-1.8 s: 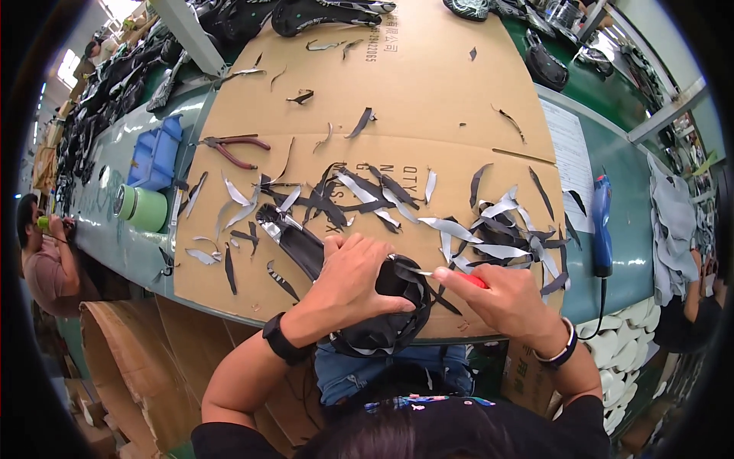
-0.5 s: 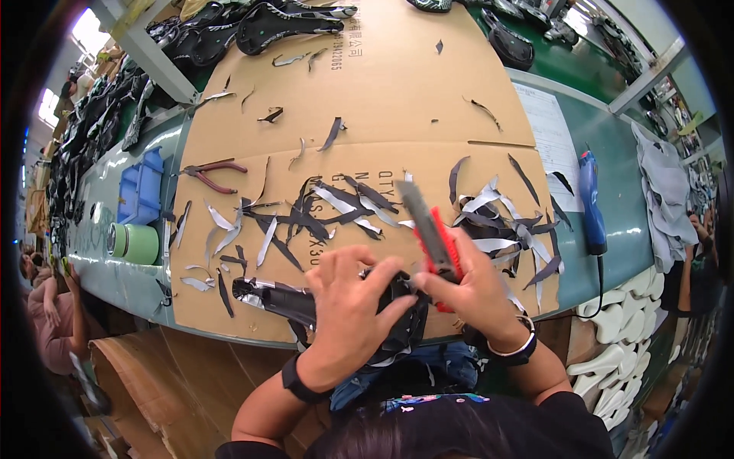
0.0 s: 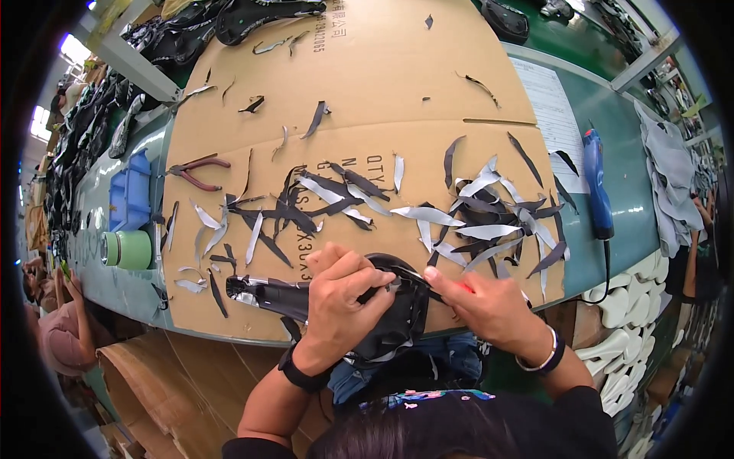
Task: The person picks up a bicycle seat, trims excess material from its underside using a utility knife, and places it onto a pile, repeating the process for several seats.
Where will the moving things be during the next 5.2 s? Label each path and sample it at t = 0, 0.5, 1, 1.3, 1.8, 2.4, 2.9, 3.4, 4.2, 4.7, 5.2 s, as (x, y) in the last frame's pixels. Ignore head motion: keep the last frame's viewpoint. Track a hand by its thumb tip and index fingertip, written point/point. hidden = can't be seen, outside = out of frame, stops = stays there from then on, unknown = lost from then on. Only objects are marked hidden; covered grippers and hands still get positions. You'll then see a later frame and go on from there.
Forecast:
black bicycle seat: (361, 310) (360, 292) (336, 273) (346, 293) (354, 321) (377, 308) (399, 293) (403, 311) (396, 306) (389, 310) (386, 281)
red utility knife: (445, 286) (439, 297) (438, 278) (426, 299) (459, 303) (407, 218) (437, 227) (444, 254) (438, 278) (440, 319) (424, 237)
left hand: (384, 290)/(389, 280) (368, 250)/(361, 239) (328, 269)/(325, 243) (342, 291)/(337, 268) (350, 332)/(328, 308) (385, 329)/(395, 345) (398, 264)/(383, 277) (413, 254)/(388, 263) (390, 251)/(379, 267) (301, 233)/(306, 232) (377, 327)/(370, 295)
right hand: (455, 305)/(428, 276) (444, 326)/(448, 279) (454, 305)/(442, 261) (431, 323)/(431, 278) (445, 335)/(456, 284) (398, 258)/(387, 212) (437, 262)/(434, 204) (425, 295)/(452, 232) (472, 317)/(447, 266) (451, 348)/(454, 302) (431, 274)/(435, 215)

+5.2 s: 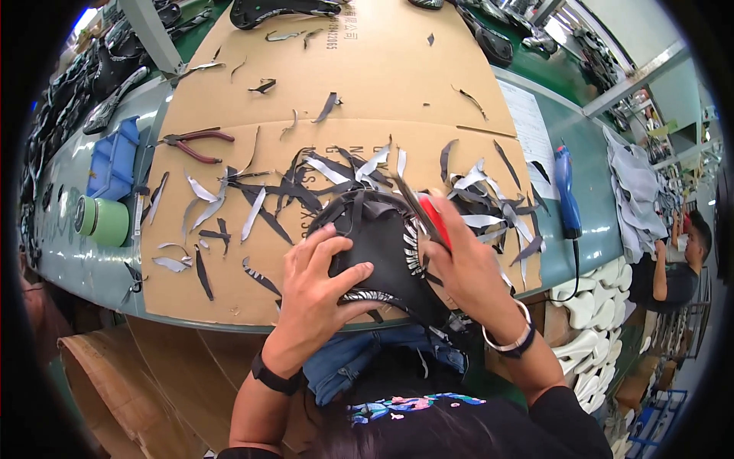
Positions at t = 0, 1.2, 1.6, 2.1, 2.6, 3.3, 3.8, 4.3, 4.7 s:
black bicycle seat: (388, 258) (394, 260) (393, 257) (392, 260) (385, 197) (252, 18) stops
red utility knife: (425, 217) (460, 235) (458, 227) (470, 319) (530, 186) (243, 248) (215, 295) (248, 309) (262, 314)
red-handled pliers: (193, 142) (193, 142) (193, 142) (193, 142) (193, 142) (193, 142) (214, 131) (296, 261) (301, 283)
left hand: (373, 308)/(370, 273) (416, 268)/(409, 255) (413, 275)/(404, 275) (363, 242)/(363, 241) (321, 133)/(337, 143) (281, 275)/(283, 248) (240, 320)/(241, 302) (262, 345)/(267, 326) (269, 349)/(275, 331)
right hand: (429, 253)/(438, 196) (452, 271)/(471, 214) (450, 260)/(466, 205) (480, 336)/(477, 299) (503, 206)/(509, 183) (237, 224)/(232, 197) (224, 150)/(231, 138) (311, 288)/(317, 276) (320, 305)/(311, 281)

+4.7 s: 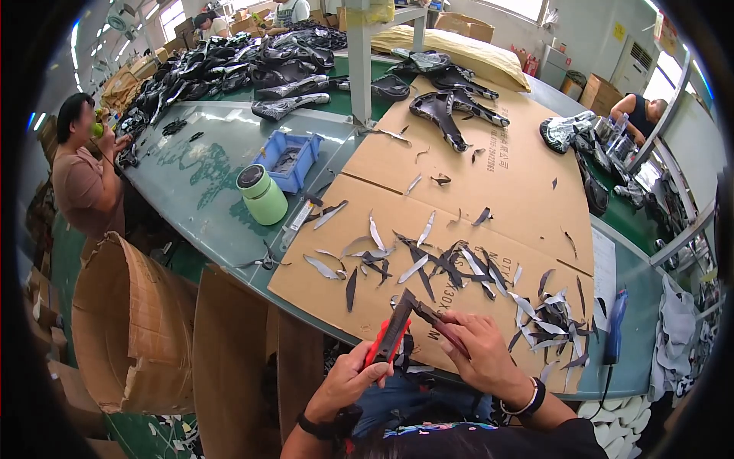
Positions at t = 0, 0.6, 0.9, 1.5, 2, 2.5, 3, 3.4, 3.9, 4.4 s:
red utility knife: (390, 337) (379, 331) (325, 326) (325, 325) (538, 199) (590, 206) (610, 204) (512, 369) (510, 341) (499, 351)
red-handled pliers: (439, 325) (425, 321) (372, 299) (345, 180) (397, 217) stops
black bicycle seat with green dot: (593, 189) (593, 189) (593, 189) (593, 189) (593, 189) (588, 181) (598, 184) (482, 306) (470, 320) (468, 322)
left hand: (386, 362)/(388, 355) (371, 355)/(381, 356) (326, 341)/(341, 343) (328, 338)/(343, 334) (491, 273)/(489, 255) (495, 305)/(497, 284) (506, 283)/(502, 266) (468, 294)/(464, 285) (483, 344)/(487, 297) (482, 346)/(485, 306)
right hand: (444, 344)/(446, 326) (426, 342)/(428, 348) (383, 311)/(384, 314) (348, 196)/(354, 189) (536, 217)/(537, 208) (586, 194)/(588, 198) (600, 196)/(601, 195) (502, 377)/(501, 357) (507, 369)/(514, 332) (494, 382)/(507, 346)

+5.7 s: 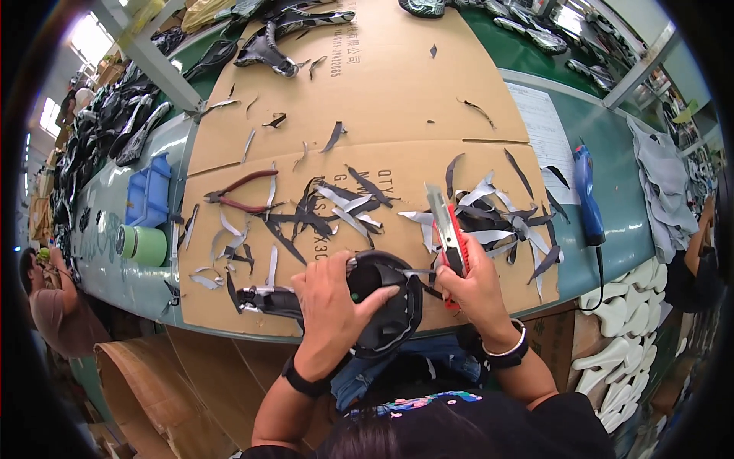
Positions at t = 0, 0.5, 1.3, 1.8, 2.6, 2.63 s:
red utility knife: (448, 238) (444, 284) (444, 305) (417, 312) (426, 274) (420, 272)
black bicycle seat with green dot: (361, 304) (381, 294) (359, 278) (348, 299) (386, 365) (382, 360)
left hand: (390, 292)/(356, 252) (400, 277)/(393, 273) (352, 246)/(335, 218) (337, 294)/(333, 280) (374, 354)/(349, 345) (372, 351)/(347, 343)
right hand: (431, 273)/(436, 243) (451, 306)/(446, 264) (448, 323)/(440, 284) (422, 343)/(425, 298) (419, 308)/(438, 264) (414, 306)/(428, 264)

